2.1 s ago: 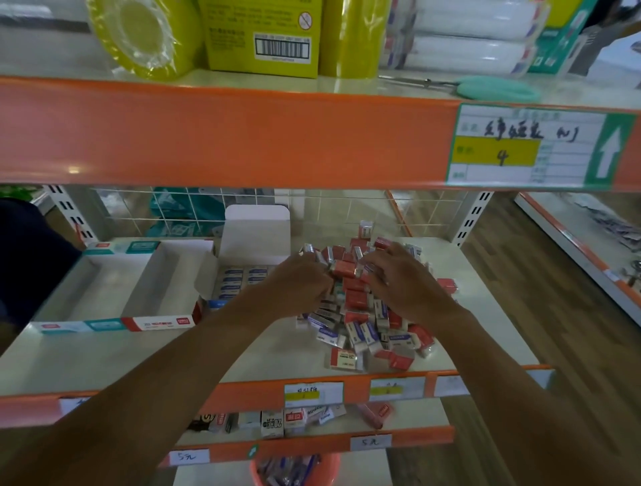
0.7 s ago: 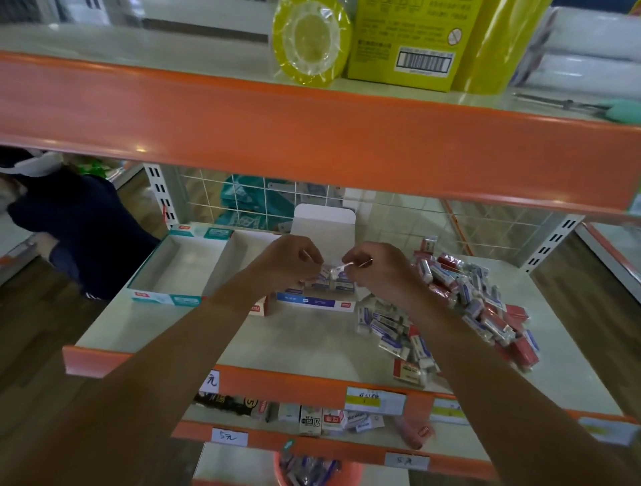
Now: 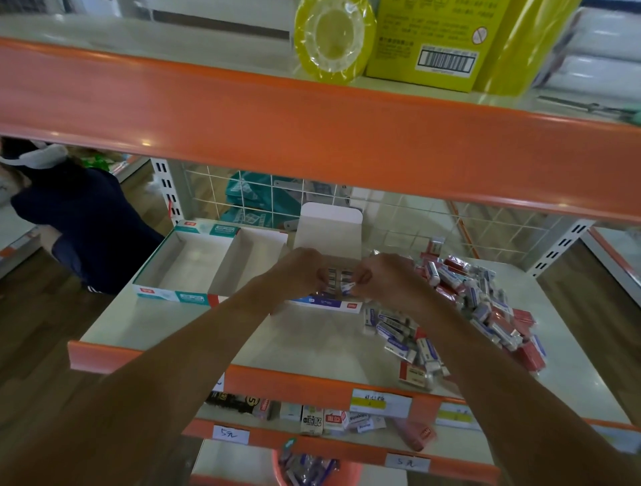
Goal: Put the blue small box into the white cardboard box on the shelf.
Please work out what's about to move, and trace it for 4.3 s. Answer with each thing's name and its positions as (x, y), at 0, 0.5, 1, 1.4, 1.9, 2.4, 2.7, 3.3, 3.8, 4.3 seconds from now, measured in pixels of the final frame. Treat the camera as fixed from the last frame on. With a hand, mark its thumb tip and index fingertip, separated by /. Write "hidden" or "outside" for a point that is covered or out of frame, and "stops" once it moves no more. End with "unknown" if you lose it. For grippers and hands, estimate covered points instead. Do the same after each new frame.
small blue and white box: hidden hidden hidden hidden hidden hidden hidden (393, 304) (331, 269) (308, 272)
small blue and white box: hidden hidden hidden hidden hidden hidden hidden (438, 303) (369, 275) (336, 278)
left hand: (328, 282)/(330, 268) (326, 287)/(335, 262) (326, 285)/(334, 265) (336, 275)/(333, 272) (403, 317)/(407, 315) (395, 322)/(408, 314) (394, 321)/(401, 317) (397, 309)/(407, 302) (329, 272)/(330, 256) (314, 278)/(309, 265)
right hand: (355, 291)/(354, 283) (353, 294)/(355, 287) (350, 288)/(351, 282) (353, 278)/(355, 272) (429, 318)/(426, 314) (433, 350)/(435, 331) (429, 358)/(439, 344) (429, 303)/(419, 295) (367, 277)/(367, 274) (339, 287)/(342, 289)

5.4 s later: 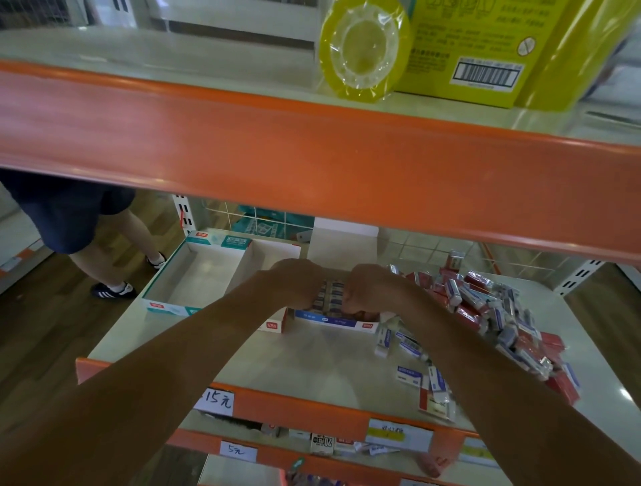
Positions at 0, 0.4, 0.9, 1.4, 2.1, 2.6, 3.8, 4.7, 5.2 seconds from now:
small blue and white box: hidden hidden hidden hidden (443, 372) (392, 291) hidden hidden hidden
small blue and white box: hidden hidden hidden hidden hidden (407, 370) (407, 370) (412, 369) (366, 284)
small blue and white box: hidden hidden hidden hidden hidden hidden (456, 386) (460, 385) (415, 286)
left hand: (320, 298)/(320, 281) (319, 300)/(316, 289) (321, 294)/(322, 282) (414, 304)/(405, 311) (464, 380)/(452, 355) (399, 303)/(405, 288) (371, 315)/(375, 311) (428, 376)/(426, 373) (378, 291)/(380, 287)
right hand: (343, 306)/(353, 306) (346, 309)/(340, 308) (336, 304)/(341, 298) (421, 316)/(431, 317) (455, 364)/(440, 354) (439, 331)/(429, 328) (425, 319)/(423, 329) (445, 389)/(438, 367) (403, 292)/(401, 277)

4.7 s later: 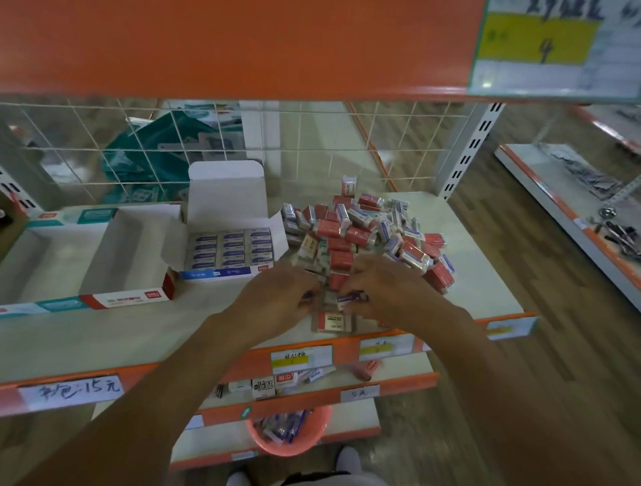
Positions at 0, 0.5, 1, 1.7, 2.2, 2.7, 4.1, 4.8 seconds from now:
small blue and white box: (307, 297) (238, 224) (216, 226) hidden hidden hidden hidden hidden
small blue and white box: (351, 298) (281, 214) (238, 219) hidden hidden hidden hidden hidden
small blue and white box: hidden hidden (281, 279) (281, 279) (281, 279) (281, 279) (261, 265) (233, 234)
small blue and white box: hidden hidden hidden hidden hidden hidden (290, 215) (269, 195)
left hand: (323, 299)/(324, 296) (254, 229)/(257, 226) (216, 213)/(210, 215) (211, 229)/(203, 226) (212, 228)/(207, 224) (240, 211)/(231, 199) (255, 260)/(254, 253) (228, 234)/(227, 222)
right hand: (340, 305)/(335, 288) (277, 224)/(273, 209) (244, 225)/(240, 211) (238, 228)/(239, 222) (235, 236)/(225, 226) (258, 220)/(252, 208) (308, 221)/(304, 223) (259, 203)/(271, 192)

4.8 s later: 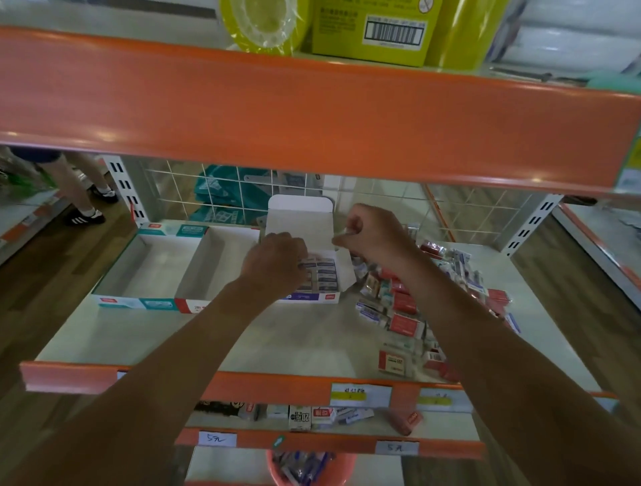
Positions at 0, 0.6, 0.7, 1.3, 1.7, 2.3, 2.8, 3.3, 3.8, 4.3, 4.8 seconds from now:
small blue and white box: (306, 264) (291, 264) (288, 265) hidden hidden hidden hidden hidden hidden hidden hidden
small blue and white box: (346, 233) (324, 255) (324, 255) hidden hidden hidden hidden hidden hidden hidden hidden
small blue and white box: hidden hidden hidden hidden hidden hidden hidden (366, 286) (311, 246) (307, 248) hidden
small blue and white box: hidden hidden hidden hidden hidden hidden hidden (377, 263) (325, 240) (320, 247) (325, 266)
left hand: (304, 263)/(303, 252) (290, 265)/(288, 253) (287, 267)/(285, 256) (286, 263)/(280, 252) (296, 273)/(295, 255) (326, 266)/(332, 247) (380, 307)/(383, 288) (369, 290)/(365, 280) (327, 245)/(314, 244) (318, 254)/(306, 247) (303, 260)/(295, 253)
right hand: (336, 239)/(348, 231) (320, 255)/(330, 251) (323, 254)/(332, 251) (317, 256)/(321, 250) (324, 257)/(320, 254) (373, 259)/(369, 258) (372, 278)/(367, 265) (377, 250)/(372, 251) (320, 260)/(321, 235) (311, 255)/(311, 239) (331, 271)/(330, 263)

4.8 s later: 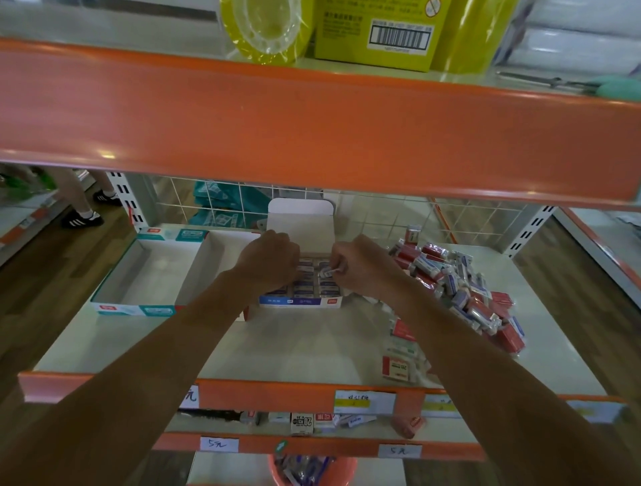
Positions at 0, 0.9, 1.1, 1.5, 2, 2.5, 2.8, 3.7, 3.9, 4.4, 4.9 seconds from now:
small blue and white box: hidden hidden hidden hidden hidden (388, 240) (309, 240) (288, 269) hidden hidden hidden
small blue and white box: hidden hidden hidden hidden hidden (412, 242) (348, 245) (315, 276) (312, 276) (307, 276) hidden
left hand: (305, 264)/(296, 258) (308, 271)/(302, 256) (315, 263)/(307, 255) (399, 256)/(392, 256) (426, 270)/(429, 264) (385, 249)/(383, 242) (312, 254)/(324, 229) (288, 272)/(288, 259) (289, 275)/(287, 261) (283, 273)/(281, 258) (282, 271)/(281, 261)
right hand: (333, 275)/(332, 267) (327, 271)/(328, 269) (339, 275)/(335, 267) (419, 268)/(414, 254) (446, 275)/(451, 271) (402, 249)/(408, 237) (335, 254)/(334, 246) (306, 281)/(309, 270) (304, 283)/(305, 272) (303, 282)/(301, 270) (303, 278)/(299, 271)

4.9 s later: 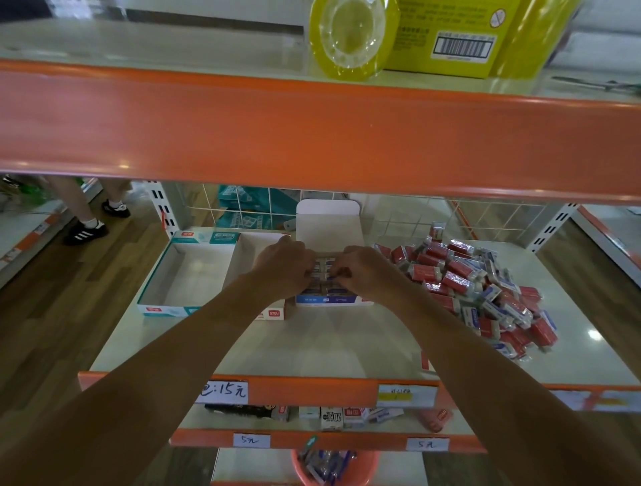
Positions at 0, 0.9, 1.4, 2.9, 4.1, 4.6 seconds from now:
small blue and white box: hidden hidden hidden (423, 267) (331, 275) hidden
small blue and white box: hidden hidden hidden (460, 274) (353, 269) (354, 270)
left hand: (315, 271)/(313, 261) (439, 283)/(437, 283) (475, 329)/(473, 324) (433, 270)/(430, 266) (326, 277)/(329, 264) (311, 282)/(312, 267)
right hand: (336, 277)/(331, 271) (442, 285)/(437, 286) (511, 340)/(503, 331) (464, 275)/(457, 269) (358, 271)/(362, 267) (352, 270)/(358, 268)

